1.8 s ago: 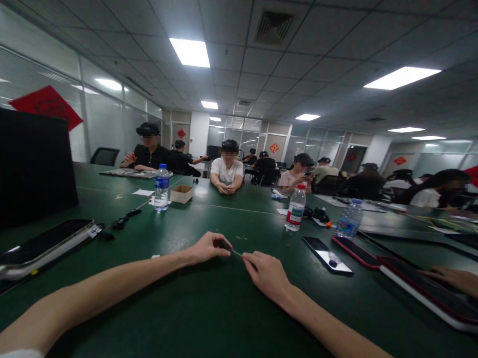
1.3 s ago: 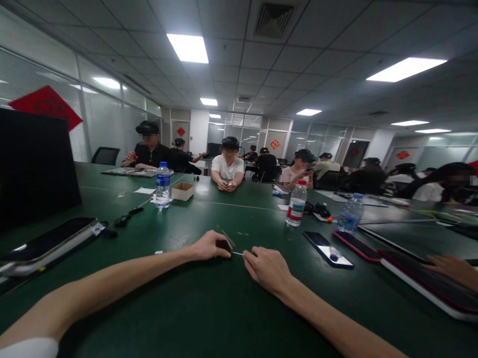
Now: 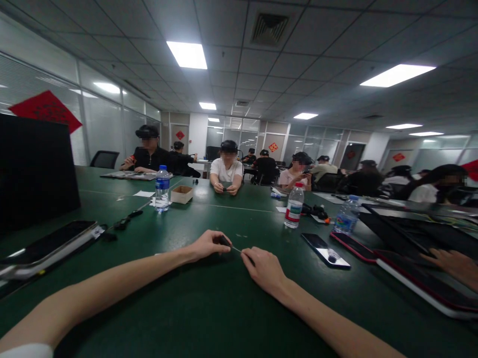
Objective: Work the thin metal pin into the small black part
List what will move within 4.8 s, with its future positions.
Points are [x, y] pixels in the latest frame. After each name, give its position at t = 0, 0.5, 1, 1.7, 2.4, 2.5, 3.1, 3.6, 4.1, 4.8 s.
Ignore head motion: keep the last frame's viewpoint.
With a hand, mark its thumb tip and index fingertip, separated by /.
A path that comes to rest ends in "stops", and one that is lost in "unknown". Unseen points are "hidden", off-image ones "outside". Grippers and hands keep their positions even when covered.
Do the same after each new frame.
left hand: [255, 248]/[255, 242] [248, 233]/[253, 232] [245, 243]/[252, 241] [248, 240]/[254, 239] [250, 244]/[257, 242] [250, 245]/[258, 244] [249, 244]/[258, 242] [253, 247]/[258, 242] [256, 245]/[259, 241] [256, 248]/[258, 245]

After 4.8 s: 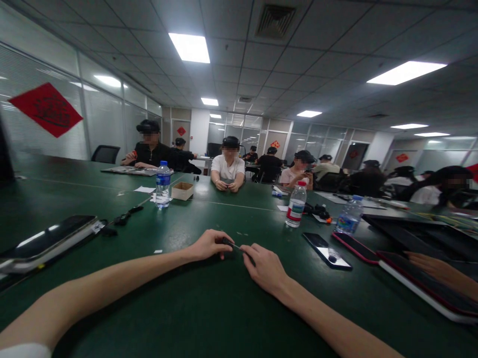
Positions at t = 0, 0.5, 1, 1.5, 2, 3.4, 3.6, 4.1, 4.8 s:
right hand: [269, 251]/[263, 246] [270, 254]/[264, 249] [270, 253]/[265, 251] [270, 254]/[265, 251] [269, 255]/[265, 251] [271, 250]/[272, 251] [271, 251]/[272, 253] [274, 255]/[269, 251] [272, 258]/[273, 259]

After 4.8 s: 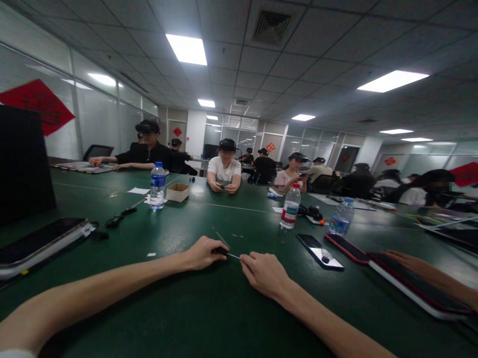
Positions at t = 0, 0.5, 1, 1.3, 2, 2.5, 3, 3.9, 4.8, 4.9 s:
right hand: [266, 259]/[268, 261] [265, 257]/[262, 262] [264, 256]/[260, 260] [264, 255]/[262, 260] [265, 256]/[265, 258] [266, 255]/[266, 258] [268, 254]/[267, 254] [272, 258]/[268, 254] [269, 259]/[262, 250] [269, 259]/[262, 250]

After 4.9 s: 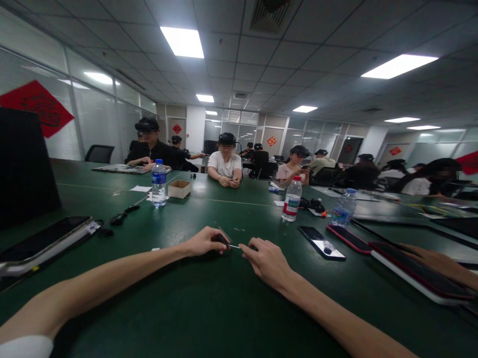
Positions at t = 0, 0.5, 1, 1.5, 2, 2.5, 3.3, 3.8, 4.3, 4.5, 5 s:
small black part: [222, 240] [223, 238] [224, 240] [226, 248] stops
right hand: [271, 251]/[265, 243] [270, 249]/[264, 242] [273, 248]/[266, 242] [271, 253]/[271, 253] [269, 253]/[271, 259] [270, 251]/[272, 257] stops

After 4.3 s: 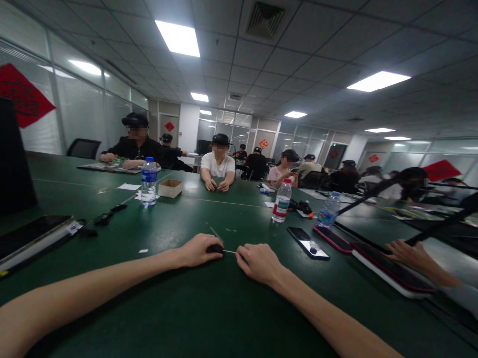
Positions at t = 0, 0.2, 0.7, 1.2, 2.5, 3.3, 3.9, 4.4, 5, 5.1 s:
right hand: [261, 251]/[265, 253] [261, 250]/[265, 253] [260, 250]/[264, 254] [260, 249]/[265, 254] [261, 252]/[265, 257] [258, 255]/[259, 265] [259, 252]/[261, 259] [261, 250]/[262, 255] [260, 250]/[257, 251] [260, 250]/[255, 249]

